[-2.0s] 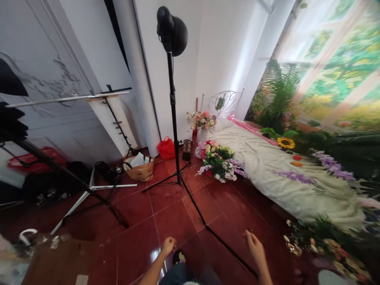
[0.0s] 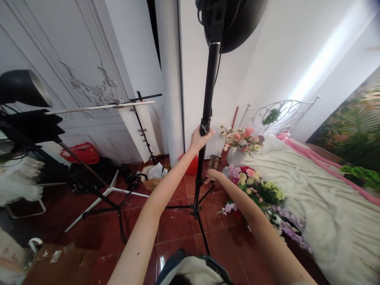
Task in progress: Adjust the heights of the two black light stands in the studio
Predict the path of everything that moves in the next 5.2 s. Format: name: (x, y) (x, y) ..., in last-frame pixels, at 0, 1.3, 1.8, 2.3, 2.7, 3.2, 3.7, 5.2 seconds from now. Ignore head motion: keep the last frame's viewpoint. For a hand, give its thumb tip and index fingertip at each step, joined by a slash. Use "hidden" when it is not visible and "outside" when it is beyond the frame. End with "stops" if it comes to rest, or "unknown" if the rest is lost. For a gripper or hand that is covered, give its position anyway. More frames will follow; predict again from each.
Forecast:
black light stand with round lamp head: (204, 133) (205, 132) (204, 133) (205, 131) (205, 133) (202, 151) (202, 156) (201, 165)
left hand: (214, 131)/(210, 131) (217, 125)/(212, 125) (217, 124)/(212, 124) (216, 125)/(211, 125) (215, 126)/(210, 123) (209, 150)/(205, 149) (208, 158)/(205, 156) (205, 172)/(202, 169)
right hand: (204, 176)/(210, 177) (208, 180)/(207, 180) (206, 181)/(206, 178) (208, 181)/(207, 177) (207, 180)/(205, 178) (210, 186)/(206, 176) (209, 186)/(208, 174) (209, 181)/(207, 177)

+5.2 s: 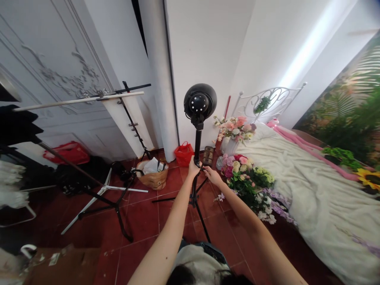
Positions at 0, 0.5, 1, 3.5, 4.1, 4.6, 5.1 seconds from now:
left hand: (201, 163)/(198, 160) (200, 163)/(198, 160) (200, 162)/(197, 159) (199, 230)/(199, 231) unknown

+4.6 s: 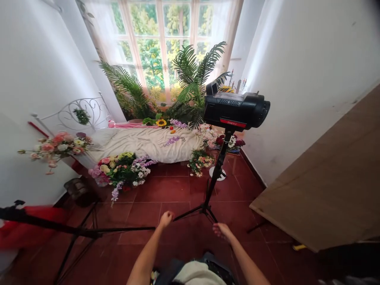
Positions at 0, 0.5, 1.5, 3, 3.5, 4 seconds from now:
left hand: (173, 216)/(174, 217) (234, 161)/(228, 157) (236, 156)/(231, 157) (237, 163)/(231, 162) stops
right hand: (215, 221)/(215, 226) (226, 173)/(224, 180) (229, 171)/(233, 179) (228, 178)/(234, 180) (228, 177)/(232, 183) (229, 179)/(231, 177)

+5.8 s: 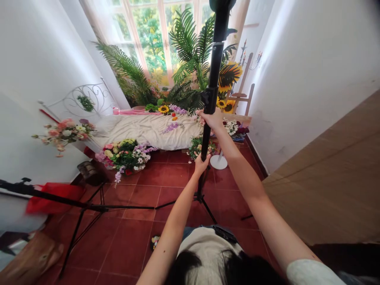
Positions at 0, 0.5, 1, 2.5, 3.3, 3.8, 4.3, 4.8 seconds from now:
left hand: (210, 155)/(208, 157) (210, 156)/(208, 156) (211, 155)/(209, 157) (212, 155)/(209, 158) (212, 156)/(209, 157) (166, 220)/(166, 221) unknown

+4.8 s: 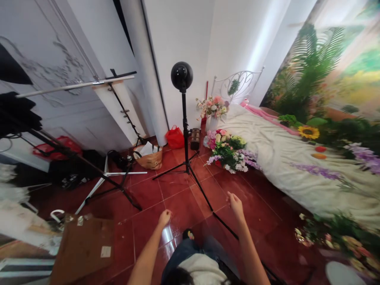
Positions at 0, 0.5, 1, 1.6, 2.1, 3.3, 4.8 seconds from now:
black light stand with round lamp head: (186, 132) (186, 132) (186, 132) (181, 126) (181, 125) (183, 126) (184, 99)
left hand: (172, 212)/(173, 215) (173, 168)/(172, 172) (185, 104)/(182, 104) (190, 86)/(189, 91) (189, 89)/(187, 92) (188, 89)/(186, 93) (188, 120)/(187, 124)
right hand: (228, 192)/(229, 200) (195, 153)/(197, 158) (193, 127)/(193, 130) (190, 126)/(193, 127) (189, 125)/(190, 128) (189, 129)/(188, 126) (177, 86)/(177, 88)

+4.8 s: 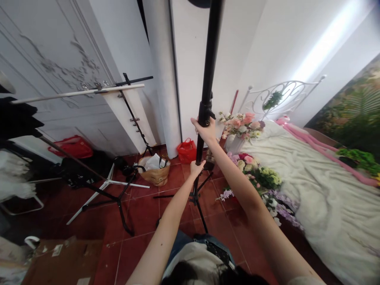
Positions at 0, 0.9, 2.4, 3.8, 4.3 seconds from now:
right hand: (194, 119)/(195, 120) (206, 166)/(208, 166) (204, 167)/(206, 169) (207, 174)/(208, 171) (204, 172)/(208, 173)

